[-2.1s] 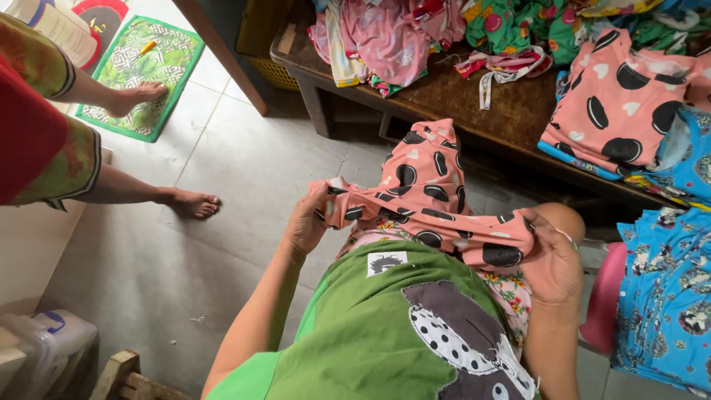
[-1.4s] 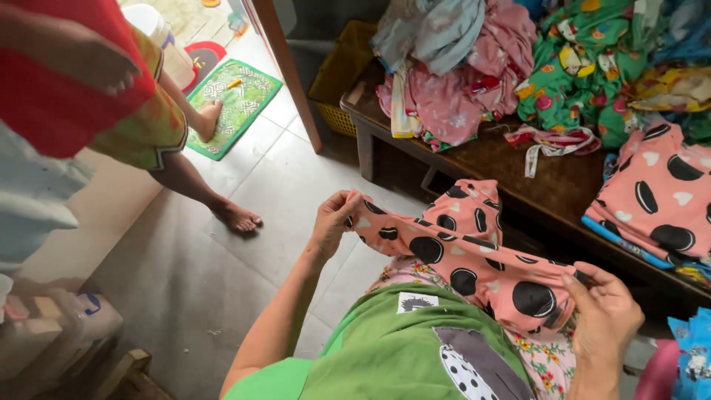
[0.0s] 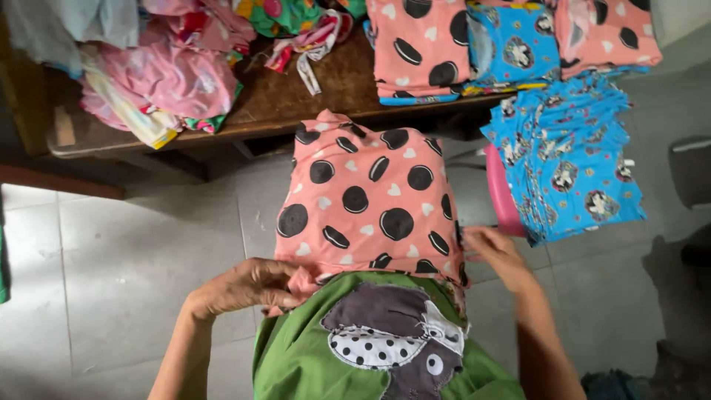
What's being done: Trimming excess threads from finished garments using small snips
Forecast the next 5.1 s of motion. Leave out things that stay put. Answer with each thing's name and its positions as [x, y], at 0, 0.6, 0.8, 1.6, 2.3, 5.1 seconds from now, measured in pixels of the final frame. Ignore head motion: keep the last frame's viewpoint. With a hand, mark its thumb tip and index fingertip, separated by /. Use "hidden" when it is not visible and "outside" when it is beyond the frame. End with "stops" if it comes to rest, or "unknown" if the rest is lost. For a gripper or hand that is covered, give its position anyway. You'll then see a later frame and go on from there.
pink cookie-print shirt: [367, 206] [367, 201] [379, 208] [361, 197] [368, 204] [396, 200]
left hand: [301, 305]/[315, 280] [284, 304]/[292, 287] [283, 324]/[298, 309] [256, 147]/[251, 151] [291, 143]/[290, 148] unknown
right hand: [469, 236]/[465, 231] [466, 244]/[465, 246] [497, 248]/[500, 249] [379, 227]/[386, 209] [444, 141]/[445, 153] outside

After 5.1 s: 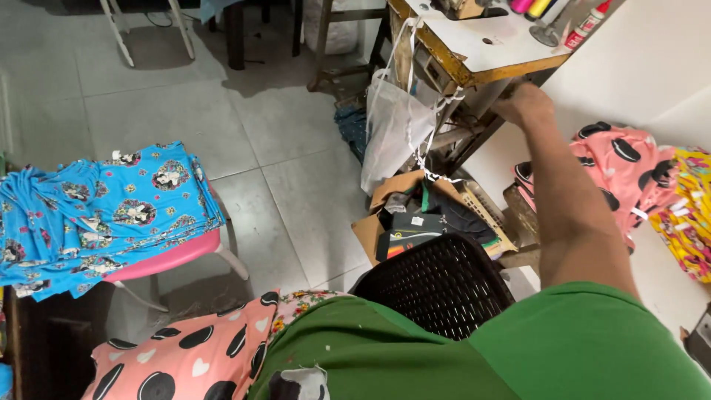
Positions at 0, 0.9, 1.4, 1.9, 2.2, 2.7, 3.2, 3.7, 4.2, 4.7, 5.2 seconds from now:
pink cookie-print shirt: [183, 358] [183, 358] [183, 358] [183, 358] [183, 358] [183, 358] [183, 358] [183, 358] [183, 358] outside outside
pink cookie-print shorts: [622, 167] [630, 176] [629, 192] [584, 136] [388, 57] outside outside outside outside outside outside
right hand: [486, 113]/[515, 114] [514, 191]/[519, 174] [532, 216]/[546, 198] [633, 61]/[662, 38] outside outside outside outside outside/[109, 396] outside [241, 391]/outside

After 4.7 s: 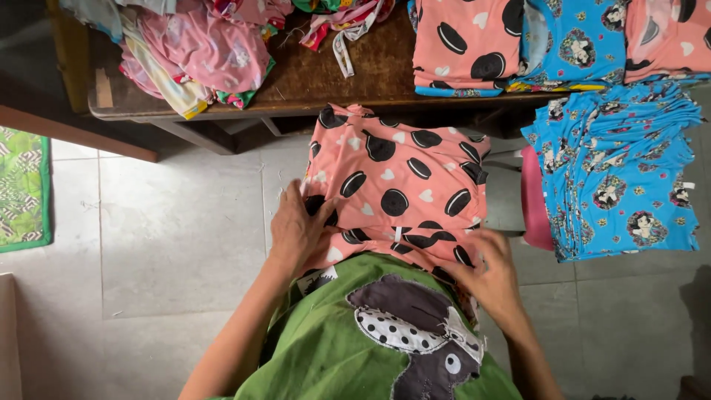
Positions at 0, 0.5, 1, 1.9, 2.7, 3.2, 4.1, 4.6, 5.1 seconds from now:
pink cookie-print shirt: [400, 247] [394, 244] [394, 249] [394, 249] [385, 248] [395, 194] [395, 202] [386, 195] [392, 180]
pink cookie-print shorts: [394, 189] [387, 199] [388, 190] [391, 190] [404, 152] stops
left hand: [338, 208]/[310, 187] [302, 201]/[295, 197] [336, 173]/[324, 163] [345, 172]/[331, 154] [299, 261]/[306, 250] [299, 152]/[302, 161] [306, 210]/[299, 189] [320, 162]/[322, 153] [354, 172]/[353, 164]
right hand: [449, 260]/[467, 238] [454, 283]/[443, 275] [432, 199]/[457, 201] [460, 200]/[476, 199] [461, 291]/[455, 281] [503, 202]/[497, 200] [500, 223]/[506, 224] [459, 211]/[466, 203] [398, 184]/[400, 177]

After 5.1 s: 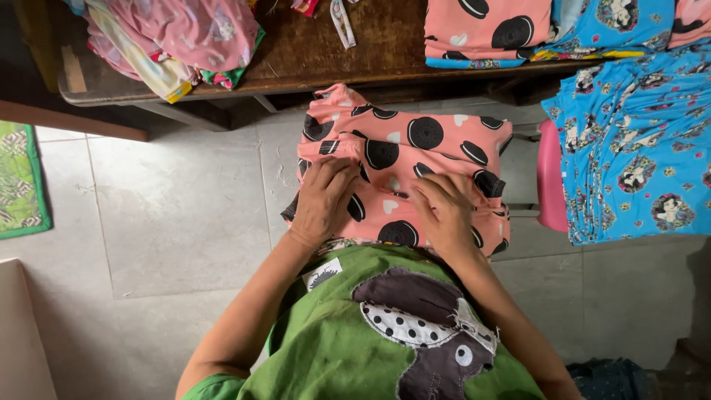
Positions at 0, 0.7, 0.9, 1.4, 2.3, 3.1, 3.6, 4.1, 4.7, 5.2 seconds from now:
pink cookie-print shirt: [402, 187] [392, 195] [384, 196] [404, 176] [399, 182] [397, 199] [396, 209] [393, 204] [400, 208] [363, 204]
left hand: [359, 177]/[358, 169] [319, 159]/[308, 140] [311, 155]/[304, 146] [295, 188]/[296, 192] [332, 112]/[318, 105] [285, 190]/[290, 195] [293, 195]/[289, 192] [265, 183]/[271, 187] [429, 233]/[418, 176] [308, 170]/[352, 157]
right hand: [408, 190]/[410, 181] [339, 149]/[347, 133] [347, 145]/[354, 128] [362, 195]/[347, 188] [501, 123]/[508, 120] [532, 212]/[528, 212] [496, 192]/[498, 202] [497, 211]/[499, 217] [516, 212]/[528, 186] [371, 198]/[372, 160]

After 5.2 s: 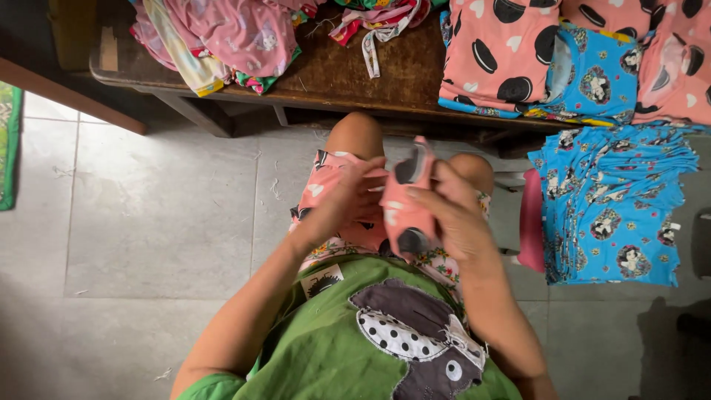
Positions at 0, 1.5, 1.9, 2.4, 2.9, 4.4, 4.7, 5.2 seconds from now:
pink cookie-print shirt: [383, 206] [475, 211] [471, 215] [477, 213] [481, 215] [471, 226] [467, 225] [495, 140]
left hand: [350, 161]/[382, 161] [474, 169]/[472, 180] [474, 205]/[461, 187] [498, 190]/[480, 188] [499, 189]/[495, 191] [511, 214]/[510, 181] [490, 226]/[462, 200] [520, 130]/[506, 117]
right hand: [407, 191]/[409, 160] [467, 268]/[456, 238] [518, 244]/[521, 246] [552, 214]/[534, 217] [563, 227]/[557, 233] [539, 220]/[530, 215] [523, 244]/[512, 249] [576, 158]/[594, 148]

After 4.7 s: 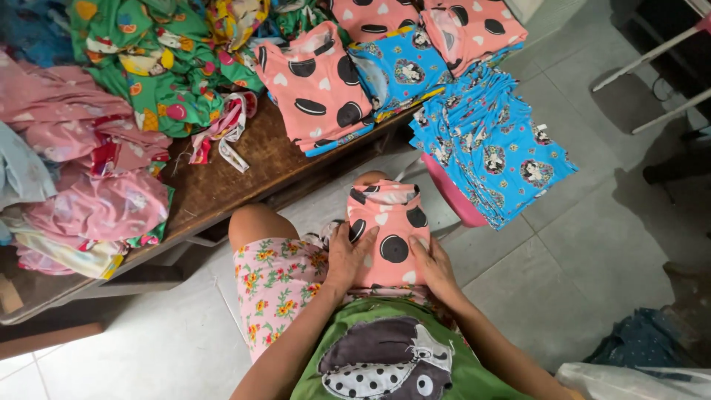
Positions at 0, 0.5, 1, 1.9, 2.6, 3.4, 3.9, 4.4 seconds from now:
pink cookie-print shirt: [388, 233] [347, 164] [320, 82] [322, 81] [314, 84] stops
left hand: [380, 232]/[356, 224] [317, 166]/[310, 159] [299, 87]/[273, 72] [300, 116]/[282, 110] [249, 170]/[238, 154] [215, 104]/[208, 78] unknown
right hand: [408, 232]/[415, 236] [371, 158]/[380, 142] [346, 66]/[355, 53] [325, 108]/[329, 82] [348, 198]/[353, 173] [355, 155]/[362, 153] [318, 171]/[313, 164] [363, 151]/[369, 153]

